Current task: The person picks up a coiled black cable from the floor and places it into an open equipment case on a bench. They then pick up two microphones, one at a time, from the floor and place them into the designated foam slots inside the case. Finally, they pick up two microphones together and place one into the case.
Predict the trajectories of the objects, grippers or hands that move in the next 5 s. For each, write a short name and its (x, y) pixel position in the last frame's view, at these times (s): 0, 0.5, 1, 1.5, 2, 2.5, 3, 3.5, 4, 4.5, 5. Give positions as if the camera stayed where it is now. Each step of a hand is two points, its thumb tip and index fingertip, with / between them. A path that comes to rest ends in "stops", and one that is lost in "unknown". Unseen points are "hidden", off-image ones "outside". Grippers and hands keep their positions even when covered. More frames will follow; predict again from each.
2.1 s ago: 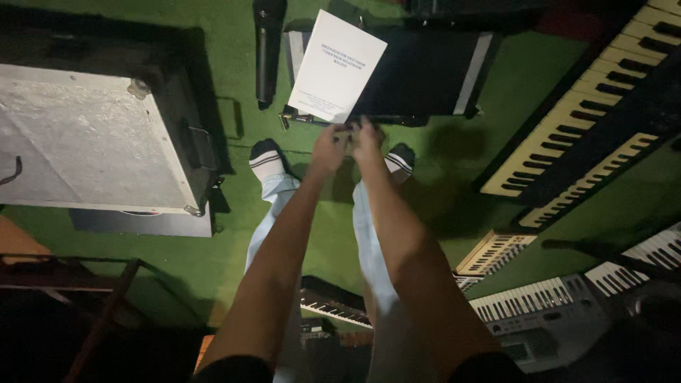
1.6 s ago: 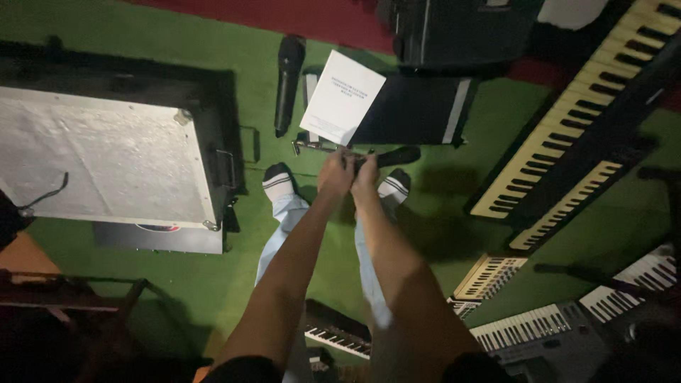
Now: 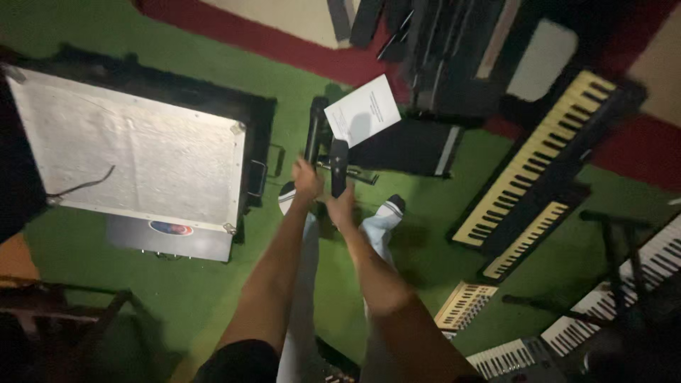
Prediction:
black wireless microphone: (338, 169) (337, 243) outside outside outside outside outside outside outside outside outside
black wireless microphone: (315, 133) (305, 254) outside outside outside outside outside outside outside outside outside
left hand: (319, 172)/(300, 150) (313, 271)/(299, 260) outside outside outside outside outside outside outside outside outside
right hand: (326, 193)/(342, 188) (315, 275)/(335, 258) outside outside outside outside outside outside outside outside outside

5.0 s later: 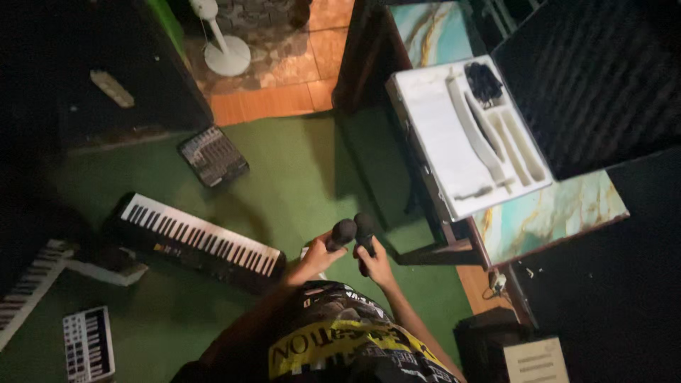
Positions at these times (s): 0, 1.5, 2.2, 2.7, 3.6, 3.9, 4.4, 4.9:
black wireless microphone: (364, 242) (509, 114) (551, 24) (523, 48) (559, 56) (584, 42) (604, 53) (582, 78)
black wireless microphone: (339, 237) (446, 137) (500, 73) (486, 91) (487, 96) (487, 88) (512, 73) (517, 82)
left hand: (344, 251)/(344, 234) (452, 157)/(446, 154) (488, 85)/(494, 81) (469, 96)/(473, 92) (475, 111)/(479, 109) (486, 102)/(485, 98) (515, 87)/(511, 85) (521, 96)/(517, 93)
right hand: (358, 248)/(358, 244) (467, 150)/(472, 145) (497, 103)/(503, 110) (471, 101)/(480, 95) (505, 102)/(524, 110) (515, 99)/(539, 91) (524, 101)/(548, 86) (513, 109)/(530, 93)

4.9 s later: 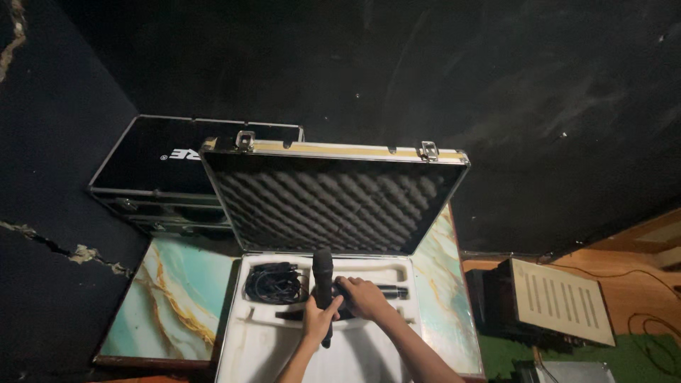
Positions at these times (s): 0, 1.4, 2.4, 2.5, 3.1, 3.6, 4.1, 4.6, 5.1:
black wireless microphone: (367, 290) (350, 279) stops
black wireless microphone: (323, 294) (350, 266) (350, 258) (351, 258) (348, 265) (332, 271) stops
left hand: (341, 298)/(333, 293) (351, 275)/(344, 257) (354, 266)/(358, 250) (352, 266)/(354, 250) (334, 269)/(334, 264) (341, 284)/(336, 263) (338, 292)/(329, 268) (324, 341)/(320, 319) outside/(301, 369)
right hand: (349, 303)/(338, 280) (368, 260)/(376, 241) (369, 267)/(375, 246) (370, 268)/(375, 247) (370, 275)/(372, 256) (344, 277)/(356, 255) (344, 282)/(354, 260) (338, 333)/(345, 306) outside/(325, 355)

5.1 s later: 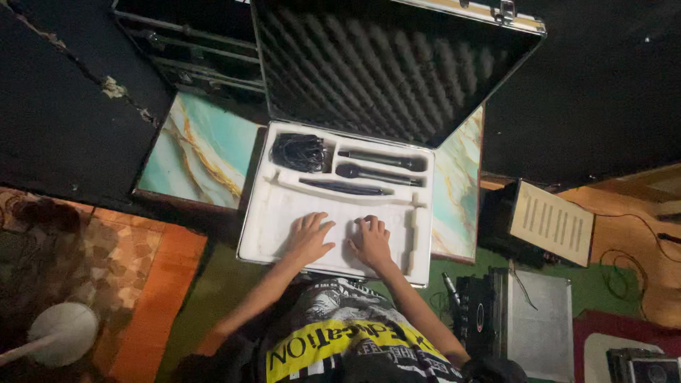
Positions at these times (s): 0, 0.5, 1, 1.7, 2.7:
left hand: (333, 243)/(333, 221) (326, 241)/(326, 223) (320, 243)/(318, 231) (328, 245)/(328, 231) (423, 294)/(434, 285)
right hand: (349, 242)/(357, 220) (342, 246)/(353, 222) (342, 250)/(353, 230) (345, 246)/(357, 230) (428, 300)/(451, 298)

